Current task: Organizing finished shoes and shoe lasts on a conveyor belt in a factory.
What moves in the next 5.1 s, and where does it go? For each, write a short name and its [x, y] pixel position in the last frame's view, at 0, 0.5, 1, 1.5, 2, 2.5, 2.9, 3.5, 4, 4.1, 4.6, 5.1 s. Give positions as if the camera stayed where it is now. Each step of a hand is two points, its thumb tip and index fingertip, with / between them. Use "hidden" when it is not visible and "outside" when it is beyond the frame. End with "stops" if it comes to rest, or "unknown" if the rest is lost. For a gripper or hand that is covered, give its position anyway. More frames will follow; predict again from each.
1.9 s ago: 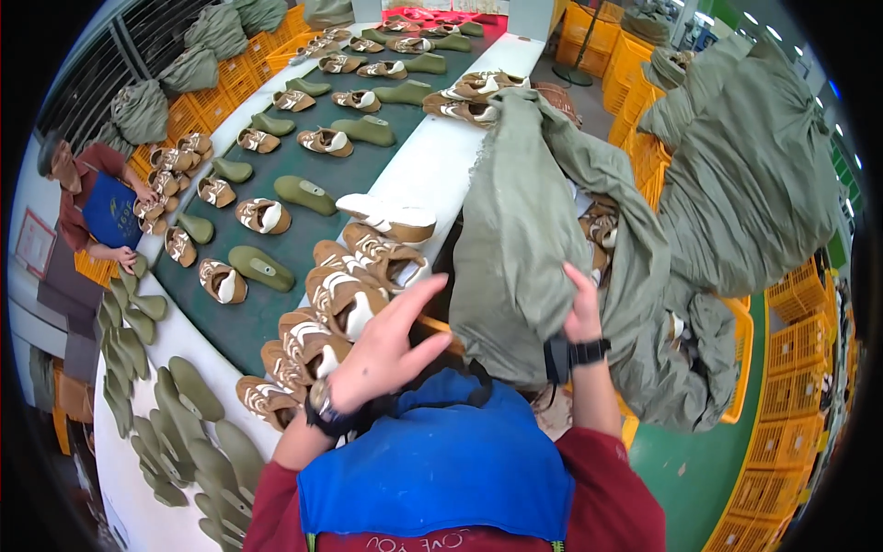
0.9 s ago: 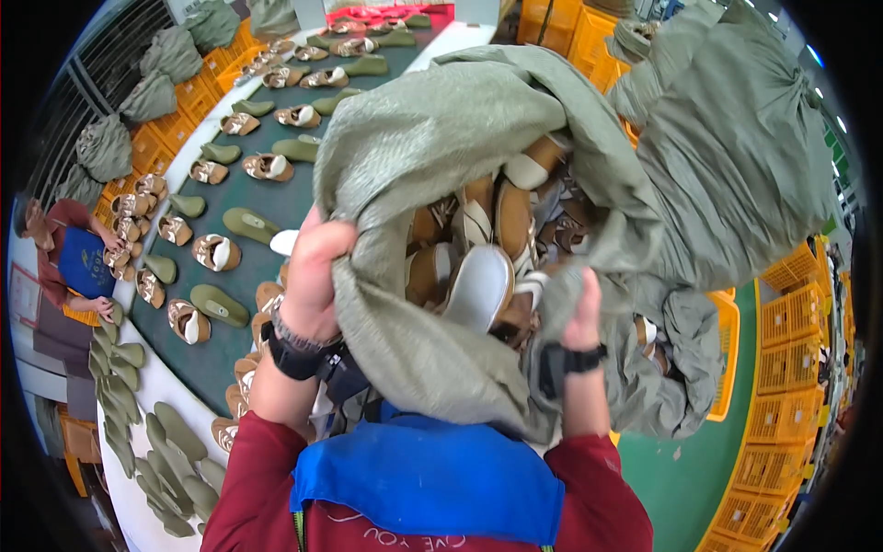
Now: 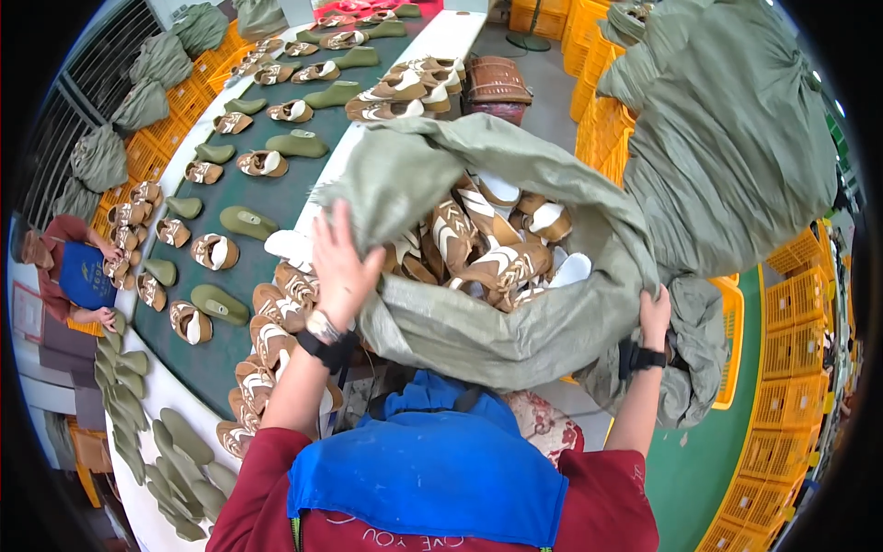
gray-green woven sack of shoes: [497, 255] [483, 257] [482, 266] [420, 269] [460, 258] [422, 226] stops
brown and white sneaker: [393, 91] [393, 91] [393, 91] [393, 91] [393, 91] [376, 100] [367, 95] [188, 305] [199, 352] [201, 354] [223, 378] [237, 404]
left hand: [375, 252]/[339, 202] [436, 380]/[450, 356] [435, 379]/[452, 366] [405, 391]/[409, 356] [279, 425]/[265, 388] [281, 392]/[265, 357] [279, 386]/[265, 355] [229, 350]/[186, 335] [222, 391]/[181, 362] [228, 381]/[197, 355] [227, 387]/[210, 375] [204, 402]/[200, 393]
right hand: [642, 293]/[652, 284] [549, 338]/[557, 311] [545, 370]/[555, 359] [398, 238]/[381, 210] [436, 259]/[436, 253] [400, 100]/[396, 96] [384, 103]/[386, 104] [244, 370]/[229, 355] [233, 344]/[200, 342] [234, 345]/[201, 344] [238, 371]/[216, 363] [218, 374]/[216, 365]

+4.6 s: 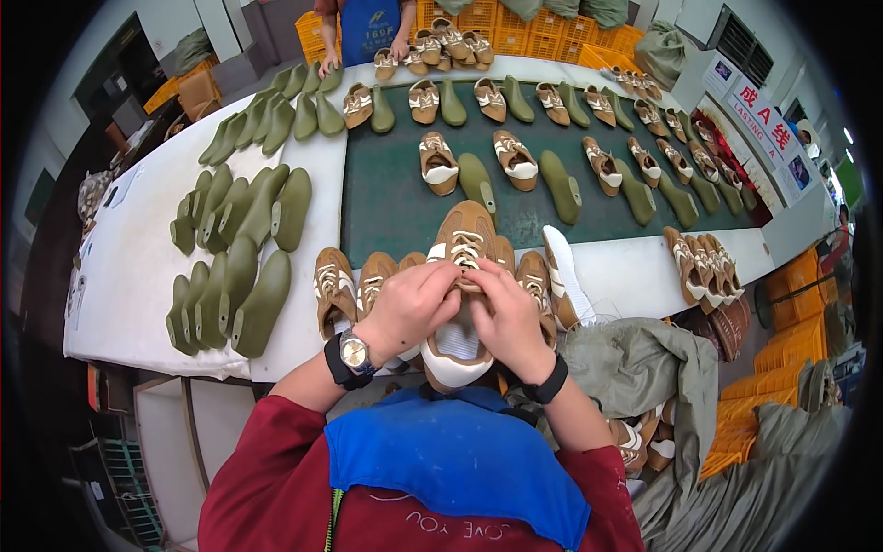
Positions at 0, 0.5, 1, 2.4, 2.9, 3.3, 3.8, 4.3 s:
gray-green woven sack of shoes: [648, 386] [648, 386] [648, 386] [648, 386] [648, 386] [648, 386] [648, 386] [592, 414]
brown and white sneaker: [462, 290] [472, 338] [470, 360] [443, 262] [444, 245] [391, 202] [374, 188] [374, 188]
olive green shoe last: [291, 208] [291, 208] [291, 208] [291, 208] [291, 208] [291, 208] [291, 208] [313, 202]
left hand: [450, 294]/[457, 272] [443, 293]/[442, 277] [432, 319]/[423, 282] [432, 264]/[446, 254] [366, 268]/[375, 261] [289, 325]/[290, 317] [279, 248]/[269, 218] [303, 198]/[302, 192]
right hand: [475, 300]/[472, 273] [488, 301]/[493, 290] [496, 317]/[500, 311] [492, 286]/[498, 251] [446, 297]/[449, 260] [381, 205]/[388, 198] [390, 193]/[385, 185] [668, 441]/[670, 433]

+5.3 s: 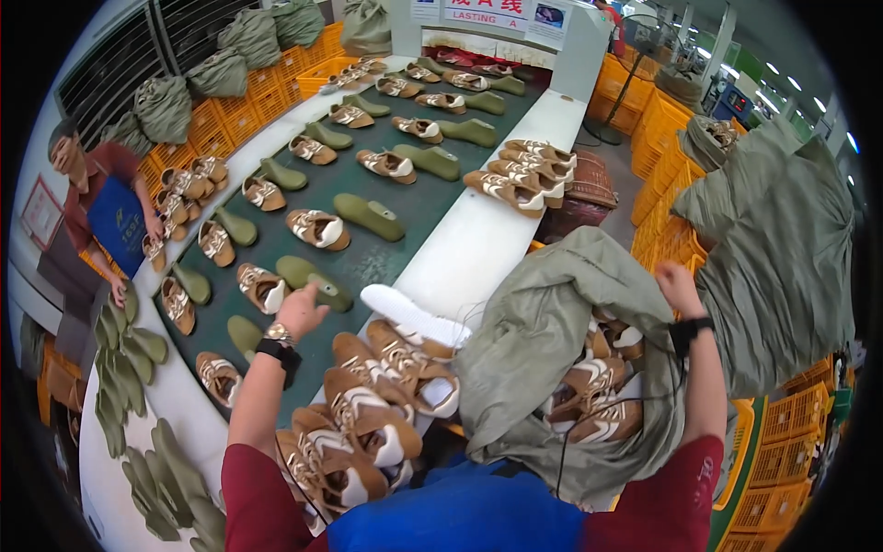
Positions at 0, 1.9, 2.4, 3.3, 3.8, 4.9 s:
brown and white sneaker: [531, 166] [358, 283] [313, 351] [288, 503] [308, 493] [304, 494]
brown and white sneaker: [504, 192] [435, 285] stops
brown and white sneaker: [524, 179] [465, 254] stops
brown and white sneaker: [542, 153] [478, 223] stops
left hand: [328, 311]/[315, 288] [373, 332]/[384, 336] [340, 447]/[306, 429] [256, 540]/[240, 528] [221, 537]/[197, 516] [218, 543]/[195, 525]
right hand: [659, 275]/[657, 269] [494, 248]/[487, 243] [340, 421]/[298, 362] [264, 537]/[255, 528] [244, 532]/[230, 515] [239, 538]/[221, 516]

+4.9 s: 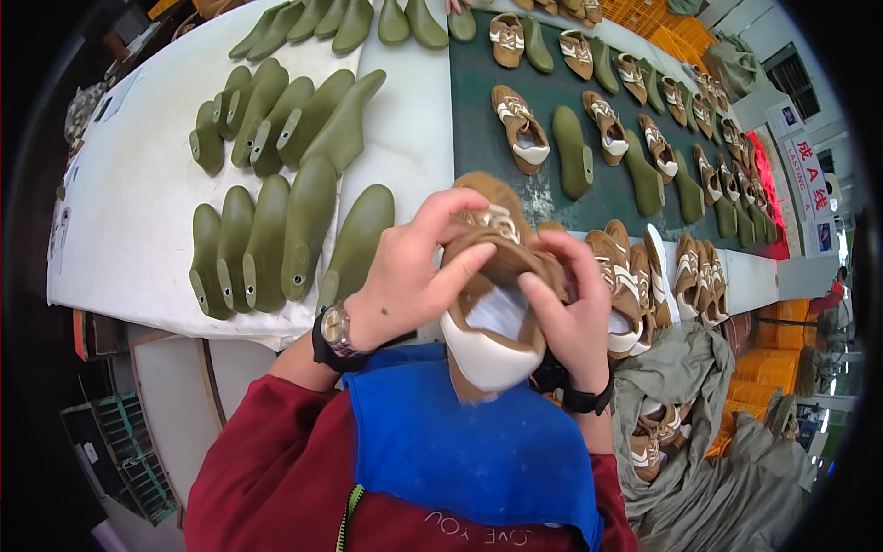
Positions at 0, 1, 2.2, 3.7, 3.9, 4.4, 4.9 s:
brown and white sneaker: [493, 283] [600, 295] [586, 304] [392, 175] [394, 200] [390, 201] [465, 111]
olive green shoe last: [356, 248] [356, 248] [481, 144] [510, 149] stops
left hand: [478, 254]/[473, 203] [342, 284]/[330, 246] [492, 158]/[480, 131] [414, 240]/[384, 205] [408, 272]/[389, 240] [406, 263]/[387, 241] [470, 154]/[458, 134]
right hand: [523, 279]/[539, 239] [621, 358]/[634, 334] [522, 451]/[524, 445] [562, 392]/[558, 377] [571, 384]/[568, 370] [563, 421]/[563, 409] [563, 421]/[562, 412]

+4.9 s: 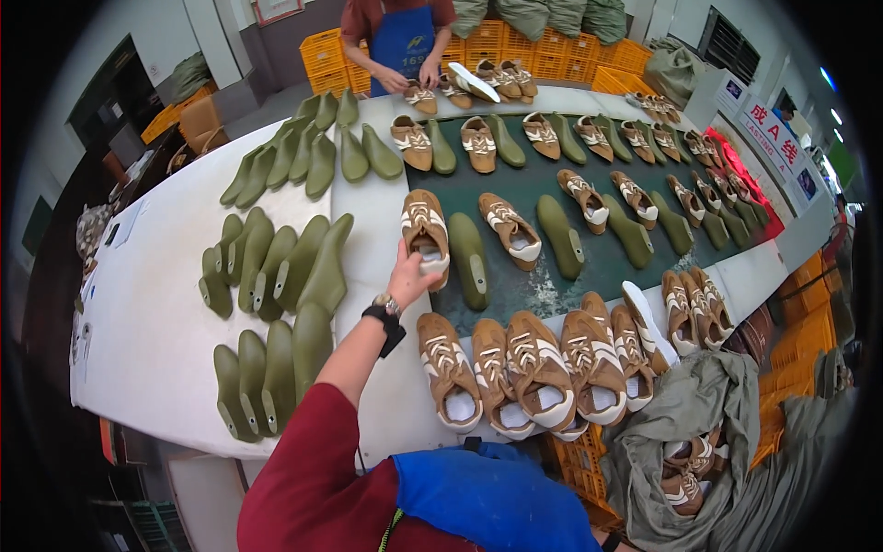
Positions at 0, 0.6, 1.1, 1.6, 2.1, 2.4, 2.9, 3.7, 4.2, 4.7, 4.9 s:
olive green shoe last: [312, 348] [312, 348] [310, 356] [361, 385] [371, 375] [378, 376] stops
olive green shoe last: [280, 375] [280, 375] [280, 375] [280, 370] [323, 365] [343, 367] stops
olive green shoe last: [254, 382] [254, 382] [254, 382] [254, 382] [287, 382] [306, 388] [303, 375] stops
left hand: [437, 277]/[424, 261] [410, 288]/[401, 266] [323, 392]/[297, 369] [309, 386]/[286, 368] [298, 406]/[278, 389] [325, 407]/[291, 386] [348, 396]/[326, 377] stops
right hand: [571, 494]/[570, 486] [581, 499]/[579, 494] [541, 519]/[539, 515] [447, 442]/[448, 428] [361, 396]/[363, 365] [364, 404]/[366, 373] stops

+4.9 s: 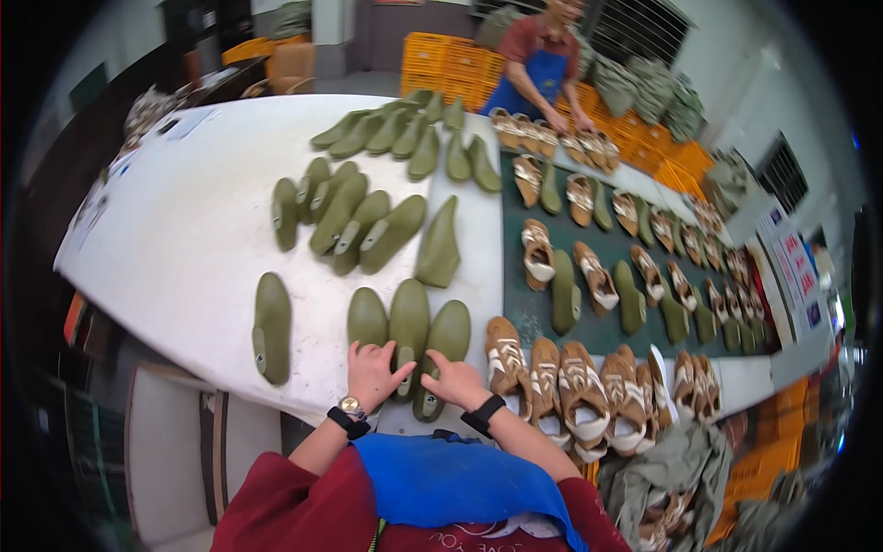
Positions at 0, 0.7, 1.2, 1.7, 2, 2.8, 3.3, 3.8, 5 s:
right hand: [424, 378]/[432, 353] [428, 378]/[434, 354] [427, 379]/[440, 351] [420, 389]/[436, 357] [420, 389]/[437, 357] [423, 389]/[438, 357] [421, 388]/[437, 356] [529, 408]/[531, 390] [643, 525]/[667, 523]

